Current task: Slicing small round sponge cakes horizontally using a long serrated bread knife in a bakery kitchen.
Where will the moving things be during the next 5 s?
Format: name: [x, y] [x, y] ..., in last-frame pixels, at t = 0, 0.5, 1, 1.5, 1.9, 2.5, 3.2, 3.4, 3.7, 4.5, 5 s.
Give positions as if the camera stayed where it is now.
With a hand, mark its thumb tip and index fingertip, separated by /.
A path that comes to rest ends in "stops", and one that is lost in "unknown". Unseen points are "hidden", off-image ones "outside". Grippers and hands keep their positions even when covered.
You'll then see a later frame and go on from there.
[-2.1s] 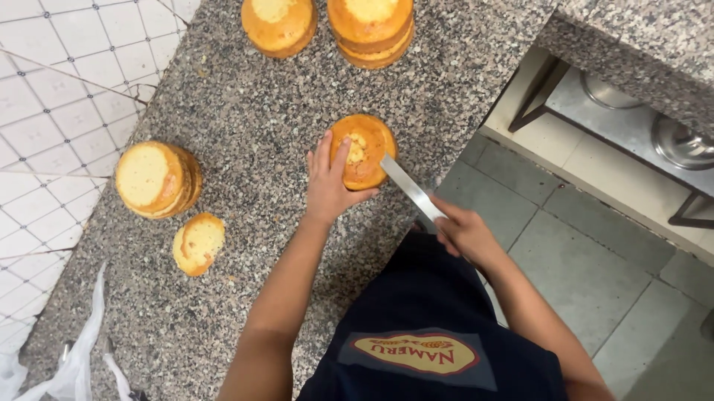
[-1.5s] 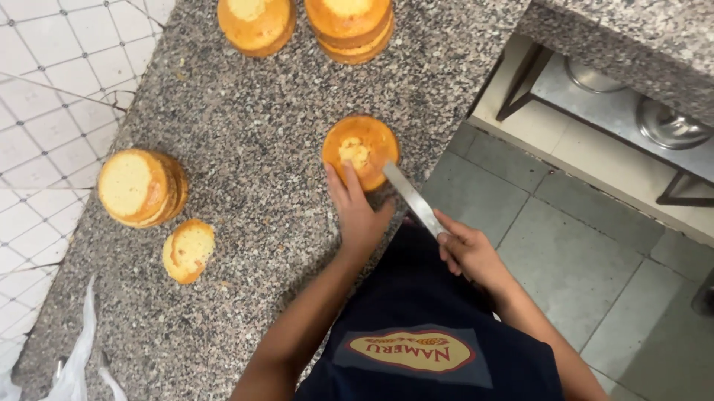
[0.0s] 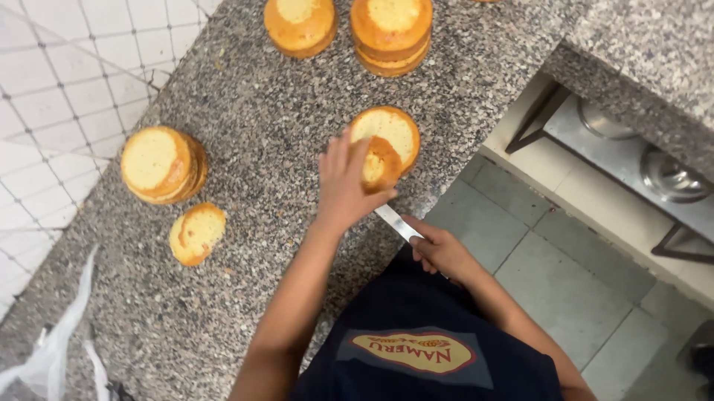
long serrated bread knife: [398, 224] [390, 226] [391, 211] [442, 180] [430, 200] [422, 196] [416, 199] [421, 211] [411, 175] [418, 218] [413, 178]
round sponge cake: [385, 140] [385, 140] [385, 140] [382, 138] [365, 174] [371, 182] [369, 179] [367, 176] stops
thin browned cake top: [374, 164] [289, 179] [197, 242] [200, 233] stops
left hand: [388, 194]/[364, 140] [262, 181]/[274, 161] [229, 238]/[187, 233] [400, 114]/[389, 86] [350, 147]/[330, 149] [376, 229]/[379, 179] [381, 217]/[374, 174] [389, 217]/[370, 173] [379, 220]/[371, 170] [377, 208]/[370, 166] [381, 224]/[371, 174]
right hand: [414, 242]/[402, 220] [416, 248]/[403, 226] [416, 240]/[409, 215] [456, 223]/[456, 199] [444, 230]/[442, 208] [440, 225]/[435, 203] [434, 230]/[427, 205] [440, 239]/[434, 217] [429, 199]/[420, 177] [432, 237]/[423, 212] [432, 202]/[424, 180]

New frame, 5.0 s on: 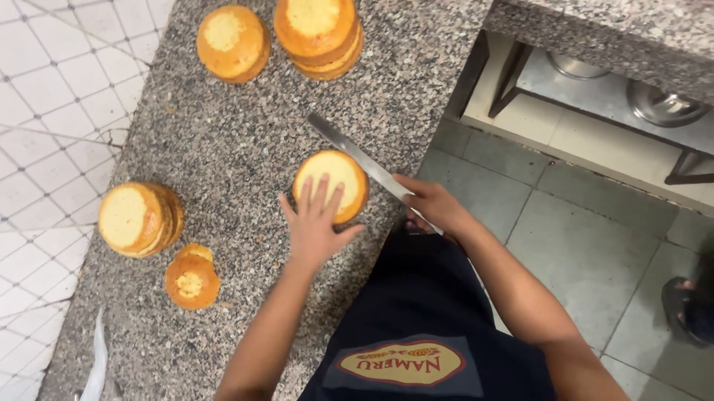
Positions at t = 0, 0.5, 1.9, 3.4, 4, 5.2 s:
long serrated bread knife: [384, 178] [406, 205] [384, 198] [373, 201] [351, 230] [402, 178]
round sponge cake: [331, 187] [331, 185] [321, 178] [331, 171] [338, 170] [336, 175]
golden-rimmed sponge cake layer: hidden hidden hidden [330, 169] [330, 172] [232, 132]
left hand: [363, 231]/[341, 185] [356, 222]/[339, 180] [344, 217]/[326, 171] [333, 185]/[319, 157] [318, 177]/[294, 153] [346, 150]/[338, 128]
right hand: [407, 198]/[396, 177] [423, 220]/[410, 199] [405, 216]/[392, 196] [394, 219]/[383, 197] [376, 240]/[356, 221] [420, 212]/[416, 187]

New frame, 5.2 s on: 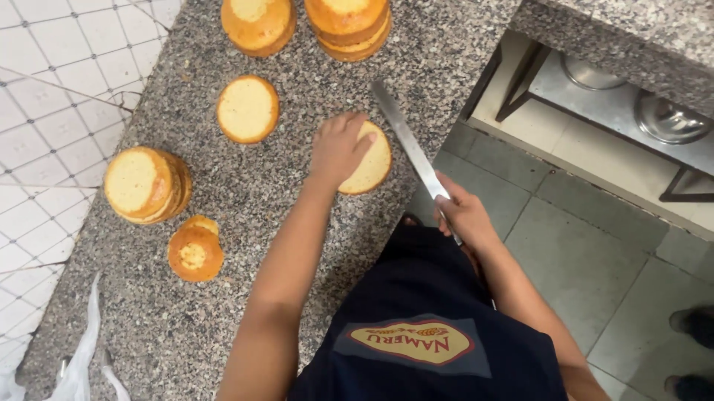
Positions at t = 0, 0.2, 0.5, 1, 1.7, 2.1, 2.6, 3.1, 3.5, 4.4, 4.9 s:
long serrated bread knife: [422, 166] [413, 173] [402, 183] [401, 185] [401, 185] [394, 184] [402, 200] [413, 205] [389, 191] [423, 209] [402, 208]
round sponge cake: [356, 158] [349, 181] [352, 182] [350, 188] [349, 187] [349, 187] [351, 192] [349, 188] [350, 184] [349, 181] [346, 175]
left hand: [368, 133]/[360, 111] [340, 143]/[330, 143] [366, 208]/[352, 167] [367, 229]/[357, 182] [368, 226]/[357, 182] [369, 224]/[358, 183] [388, 230]/[357, 189] [366, 228]/[357, 184] [371, 220]/[357, 179] [363, 221]/[353, 176] [366, 213]/[350, 172]
right hand: [438, 200]/[434, 176] [434, 204]/[429, 180] [425, 210]/[418, 188] [423, 212]/[416, 189] [425, 214]/[416, 190] [419, 209]/[408, 186] [427, 225]/[417, 203] [439, 229]/[426, 206] [414, 215]/[401, 193] [447, 229]/[433, 207] [427, 231]/[414, 209]

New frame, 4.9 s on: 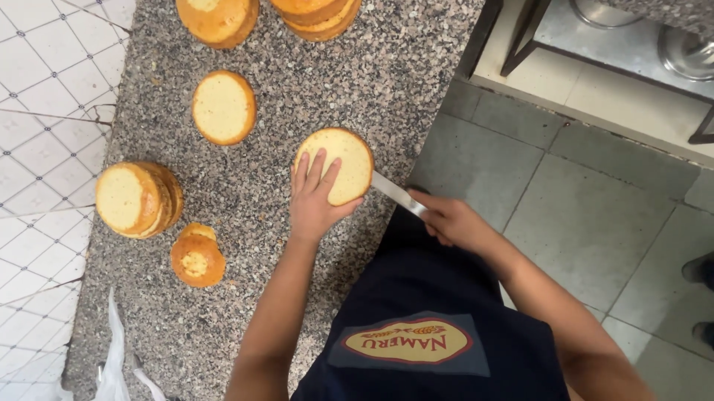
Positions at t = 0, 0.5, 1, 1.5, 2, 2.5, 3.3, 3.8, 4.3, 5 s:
long serrated bread knife: [397, 194] [389, 157] [399, 182] [405, 195] [402, 178] [375, 181] [367, 226] [404, 223] [457, 127] [449, 133]
golden-rimmed sponge cake layer: [223, 108] [223, 108] [223, 108] [223, 108] [223, 108] [223, 108] [229, 114] [238, 112] [329, 156] [338, 159]
left hand: [362, 202]/[339, 161] [367, 205]/[342, 160] [359, 197]/[344, 156] [378, 194]/[346, 156] [361, 196]/[337, 154] [362, 193]/[337, 152] [236, 126]/[206, 120] [233, 118]/[214, 110] [310, 150]/[305, 140] [333, 152]/[321, 138]
right hand: [426, 216]/[411, 193] [417, 181]/[406, 159] [423, 200]/[410, 178] [431, 217]/[420, 195] [429, 199]/[416, 177] [401, 203]/[389, 181] [408, 239]/[386, 220] [432, 237]/[395, 221] [488, 174]/[486, 143] [475, 171]/[472, 142]

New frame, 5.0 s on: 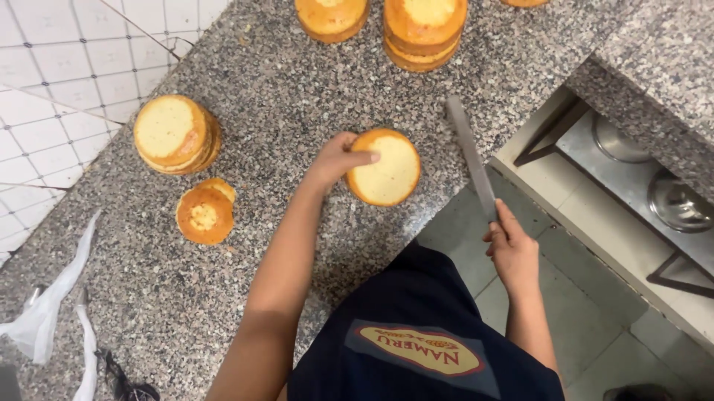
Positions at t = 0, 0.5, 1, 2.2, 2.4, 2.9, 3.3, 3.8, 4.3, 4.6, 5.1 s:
long serrated bread knife: [482, 186] [454, 198] [470, 186] [402, 202] [385, 187] [376, 204] [385, 194] [402, 207] [379, 189] [447, 169] [461, 183]
round sponge cake: [384, 169] [336, 164] [157, 133] [168, 128] stops
golden-rimmed sponge cake layer: [383, 166] [338, 161] [153, 127] [164, 123] stops
left hand: [377, 160]/[366, 144] [304, 166]/[307, 141] [130, 131]/[119, 128] [319, 165]/[321, 149] [310, 172]/[356, 147] [325, 176]/[384, 162] [345, 185]/[382, 173] [359, 196]/[377, 171] [393, 212]/[378, 169] [391, 218]/[380, 174] [401, 213]/[396, 179]
right hand: [493, 227]/[499, 201] [467, 232]/[470, 207] [478, 220]/[483, 196] [426, 242]/[422, 214] [416, 235]/[413, 198] [401, 223]/[412, 224] [411, 214]/[421, 218] [424, 208]/[435, 211] [407, 218]/[414, 219] [450, 199]/[451, 210] [467, 205]/[462, 227]

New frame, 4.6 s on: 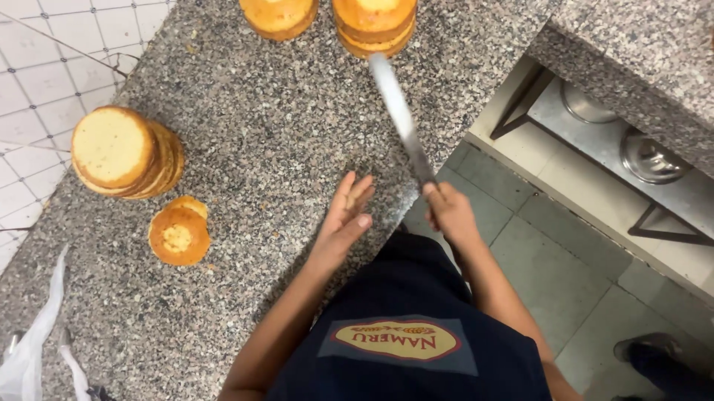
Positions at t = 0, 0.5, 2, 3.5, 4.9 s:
long serrated bread knife: [417, 156] [434, 168] [428, 240] [468, 183] [484, 162]
round sponge cake with pale center: [279, 11] [279, 11] [279, 11] outside [364, 103]
left hand: [367, 216]/[351, 171] [377, 208]/[368, 173] [358, 192]/[364, 194] outside [346, 143]/[341, 138]
right hand: [424, 186]/[427, 197] [442, 189]/[440, 212] [450, 259]/[463, 275] [475, 216]/[470, 222] [497, 208]/[501, 184]

